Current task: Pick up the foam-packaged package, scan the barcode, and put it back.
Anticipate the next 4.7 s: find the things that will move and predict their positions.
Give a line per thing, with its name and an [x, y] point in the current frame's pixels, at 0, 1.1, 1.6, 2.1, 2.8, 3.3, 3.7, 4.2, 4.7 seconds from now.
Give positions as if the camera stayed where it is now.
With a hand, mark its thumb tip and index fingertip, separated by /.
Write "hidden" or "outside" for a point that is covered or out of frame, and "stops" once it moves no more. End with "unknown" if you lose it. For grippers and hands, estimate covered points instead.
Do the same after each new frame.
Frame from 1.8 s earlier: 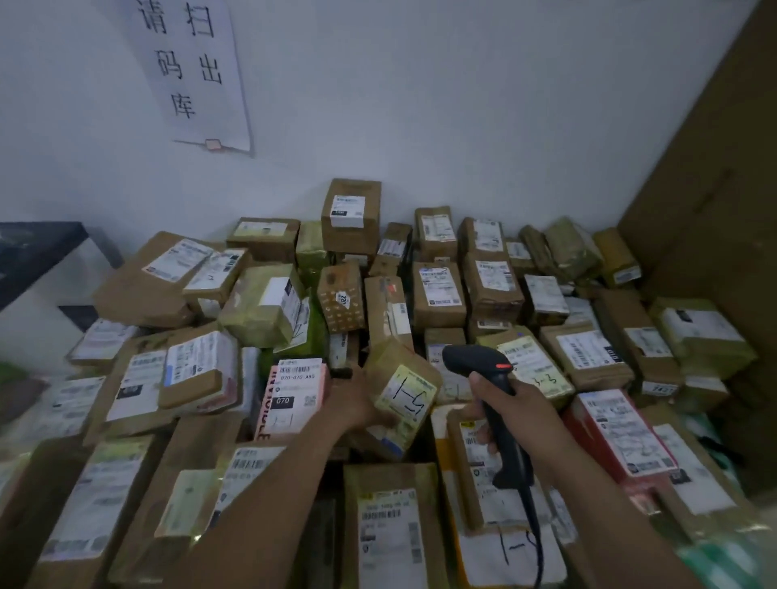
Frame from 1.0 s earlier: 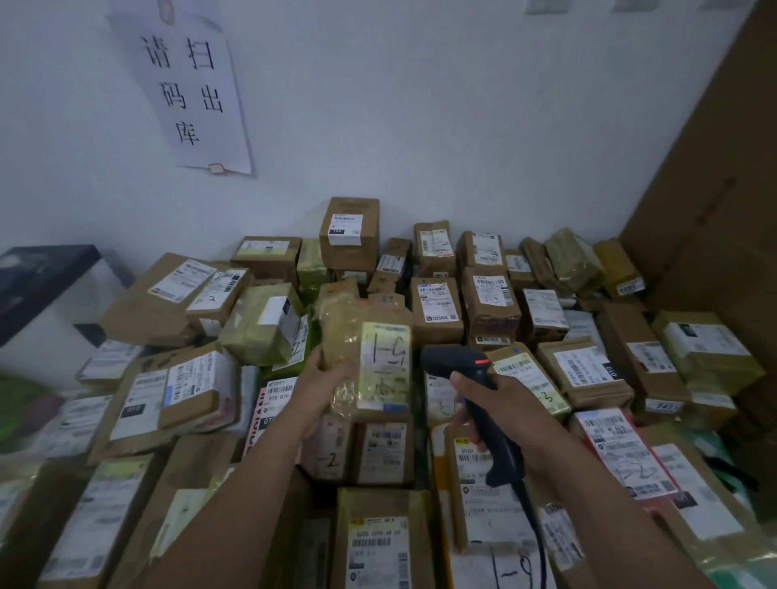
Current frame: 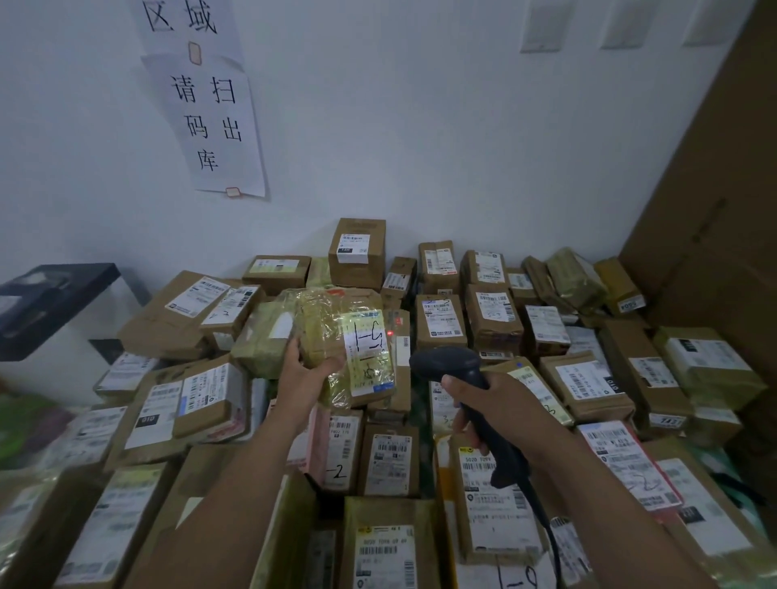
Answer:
black handheld barcode scanner: [467, 396] [533, 388] [494, 402] [494, 402] [492, 364] [510, 362] [459, 377] [451, 382] [499, 408]
yellow tape-wrapped package marked 1-5: [346, 346] [489, 342] [474, 347] stops
small flat brown box with large label: [390, 461] [390, 461] [394, 459] [396, 457] [414, 361] [423, 355] [359, 353] [344, 362] [397, 436]
left hand: [342, 361]/[309, 332] [446, 379]/[432, 363] [414, 461]/[413, 418] [413, 490]/[413, 414] [444, 364]/[366, 304] [389, 343]/[380, 321] [343, 318]/[330, 315] [335, 325]/[319, 319] [398, 410]/[391, 387]
right hand: [444, 376]/[451, 405] [512, 368]/[513, 391] [470, 383]/[474, 403] [471, 386]/[476, 403] [472, 340]/[467, 360] [493, 336]/[482, 345] [436, 376]/[450, 387] [424, 377]/[436, 394] [473, 390]/[480, 417]

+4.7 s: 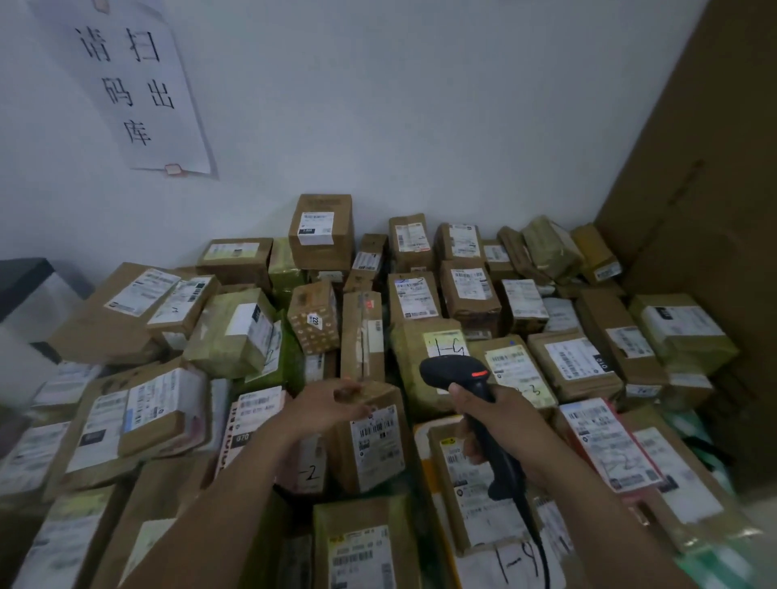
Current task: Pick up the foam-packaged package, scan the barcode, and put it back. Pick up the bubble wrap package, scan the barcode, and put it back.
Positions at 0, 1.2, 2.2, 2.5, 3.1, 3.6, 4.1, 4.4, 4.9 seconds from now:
black handheld barcode scanner: [476, 407] [446, 359] [424, 374] [425, 371] [432, 381] [420, 390] [445, 370] [462, 373] [499, 364]
small flat brown box with large label: [370, 437] [375, 462] stops
long flat cardboard box with red marks: [363, 336] [355, 333] [282, 348] [278, 345] [265, 347] [264, 359] [310, 364] [334, 387] [378, 330]
left hand: [370, 409]/[363, 383] [394, 394]/[349, 355] [219, 324]/[219, 326] [199, 325]/[210, 332] [252, 396]/[227, 338] [248, 402]/[229, 344] [297, 393]/[266, 360] [326, 408]/[298, 391] [399, 373]/[363, 343]
right hand: [448, 390]/[457, 416] [419, 343]/[428, 366] [392, 360]/[408, 389] [394, 358]/[402, 381] [400, 364]/[412, 391] [390, 375]/[404, 400] [417, 348]/[426, 373] [435, 352]/[442, 377] [476, 341]/[475, 377]

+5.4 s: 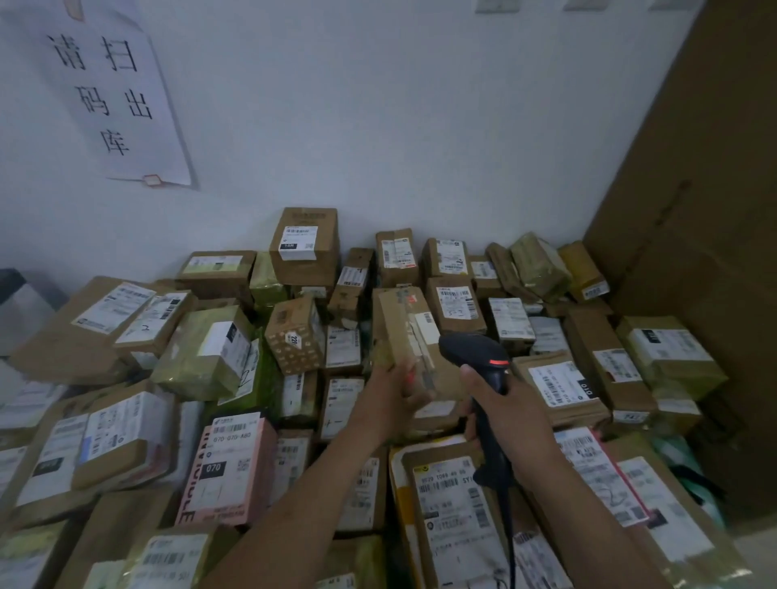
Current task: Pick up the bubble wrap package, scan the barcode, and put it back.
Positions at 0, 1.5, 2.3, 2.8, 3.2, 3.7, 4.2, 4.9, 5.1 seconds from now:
black handheld barcode scanner: [488, 391] [436, 373] [420, 379] [396, 406] [394, 401] [433, 364] [423, 366] [407, 339] [414, 337]
small brown box marked 4-2: [341, 407] [335, 374] [304, 355] [265, 368] [272, 367] [328, 394] [351, 389] [352, 414] [352, 414]
left hand: [432, 391]/[416, 358] [358, 391]/[307, 376] [288, 378]/[268, 347] [237, 379]/[226, 345] [243, 375]/[230, 350] [302, 385]/[293, 391] [344, 403]/[330, 395] [345, 361]/[339, 349] [358, 354]/[335, 335]
right hand: [462, 368]/[465, 403] [407, 358]/[410, 377] [390, 366]/[406, 397] [364, 404]/[389, 426] [366, 394]/[390, 424] [407, 347]/[418, 375] [399, 348]/[408, 380] [386, 326]/[395, 350] [394, 323]/[402, 344]

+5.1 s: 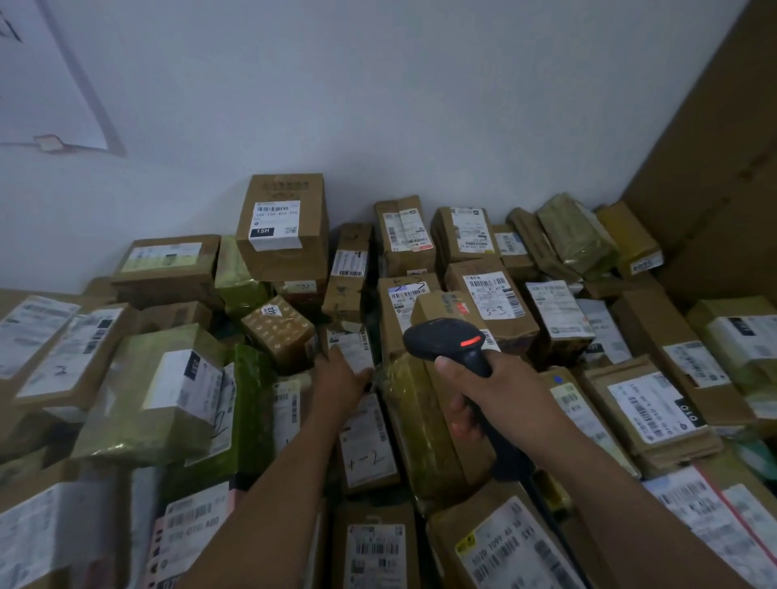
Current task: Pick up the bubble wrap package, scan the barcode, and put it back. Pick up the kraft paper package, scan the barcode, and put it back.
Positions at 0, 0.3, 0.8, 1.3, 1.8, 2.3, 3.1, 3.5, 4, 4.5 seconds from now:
black handheld barcode scanner: [469, 374] [477, 369] [500, 371] [538, 387] [550, 438] [510, 474] [504, 413] [468, 378] [459, 352] [471, 341]
brown box with blue-logo label: [350, 350] [351, 350] [341, 339] [406, 362] [335, 389] [281, 399] [340, 419] [364, 430] [358, 436] [358, 436]
narrow corrugated cardboard box: [348, 267] [348, 267] [348, 267] [348, 267] [348, 267] [348, 267] [348, 267] [348, 267] [351, 293] [352, 280]
left hand: [369, 369]/[336, 344] [375, 368]/[334, 338] [361, 371]/[305, 331] [400, 381]/[330, 330] [315, 411]/[283, 348] [255, 420]/[231, 356] [317, 414]/[294, 407] [358, 449]/[344, 443] [360, 342]/[324, 323] [363, 333]/[329, 324]
right hand: [437, 356]/[449, 383] [446, 350]/[457, 385] [465, 354]/[470, 387] [532, 365]/[483, 361] [505, 428]/[515, 451] [473, 486]/[493, 490] [464, 394]/[481, 436] [431, 354]/[445, 395] [431, 330]/[441, 361] [444, 322]/[452, 350]

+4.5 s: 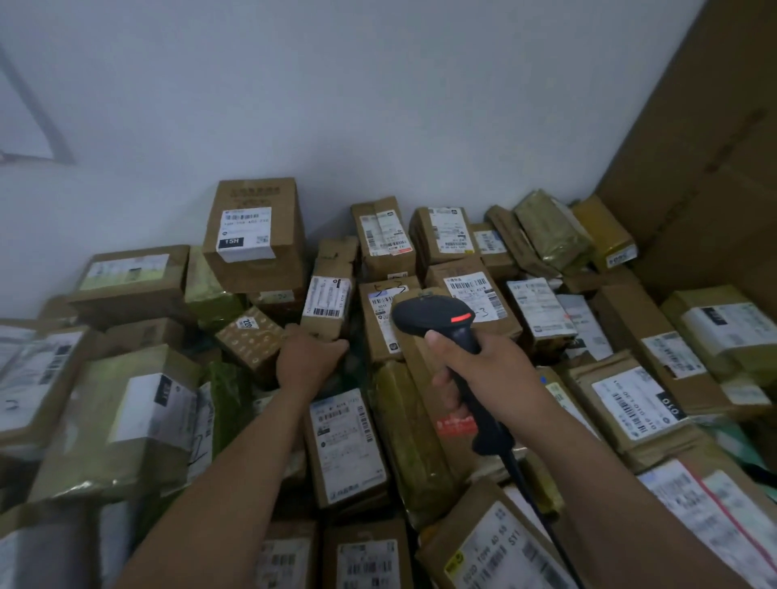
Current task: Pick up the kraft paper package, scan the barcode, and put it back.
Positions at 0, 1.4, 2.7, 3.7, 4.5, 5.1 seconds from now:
black handheld barcode scanner: [456, 352] [580, 557] [424, 332] [430, 334] [428, 336] [432, 311]
narrow corrugated cardboard box: [328, 291] [212, 410] [318, 320] [322, 330] [334, 348] [331, 348]
left hand: [344, 343]/[307, 335] [299, 448]/[233, 415] [331, 368]/[336, 364] [354, 341]/[314, 298] [352, 363]/[339, 337] [351, 292]/[320, 271]
right hand: [427, 333]/[437, 362] [554, 587]/[513, 542] [399, 297]/[397, 332] [409, 302]/[409, 340] [404, 305]/[407, 340] [417, 279]/[410, 309]

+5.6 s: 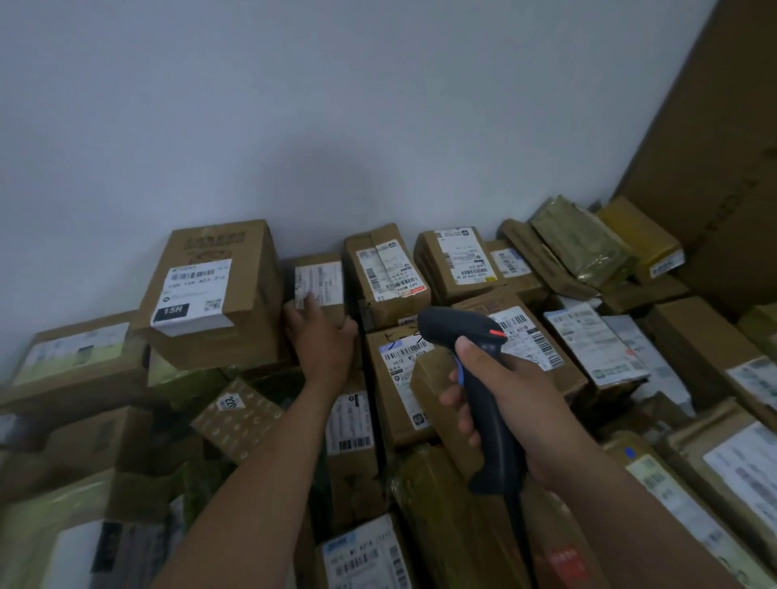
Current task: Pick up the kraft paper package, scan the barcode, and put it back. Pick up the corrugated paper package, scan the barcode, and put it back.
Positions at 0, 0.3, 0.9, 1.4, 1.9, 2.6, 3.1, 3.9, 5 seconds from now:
black handheld barcode scanner: [481, 379] [490, 376] [678, 506] outside outside outside [498, 457] [401, 367] outside
small taped brown box with two labels: [318, 289] [296, 242] hidden hidden hidden outside [315, 425] [323, 400] hidden
tall printed brown box labelled 15H: [212, 294] [212, 294] [212, 294] [212, 294] [212, 294] [212, 294] [212, 294] [210, 291] outside
left hand: [349, 319]/[308, 292] [343, 303]/[286, 254] [481, 515]/[300, 384] outside/[62, 533] outside outside/[47, 437] [349, 436]/[287, 381] [268, 314]/[160, 295] outside
right hand: [455, 339]/[449, 375] [463, 333]/[447, 378] outside/[540, 401] unknown

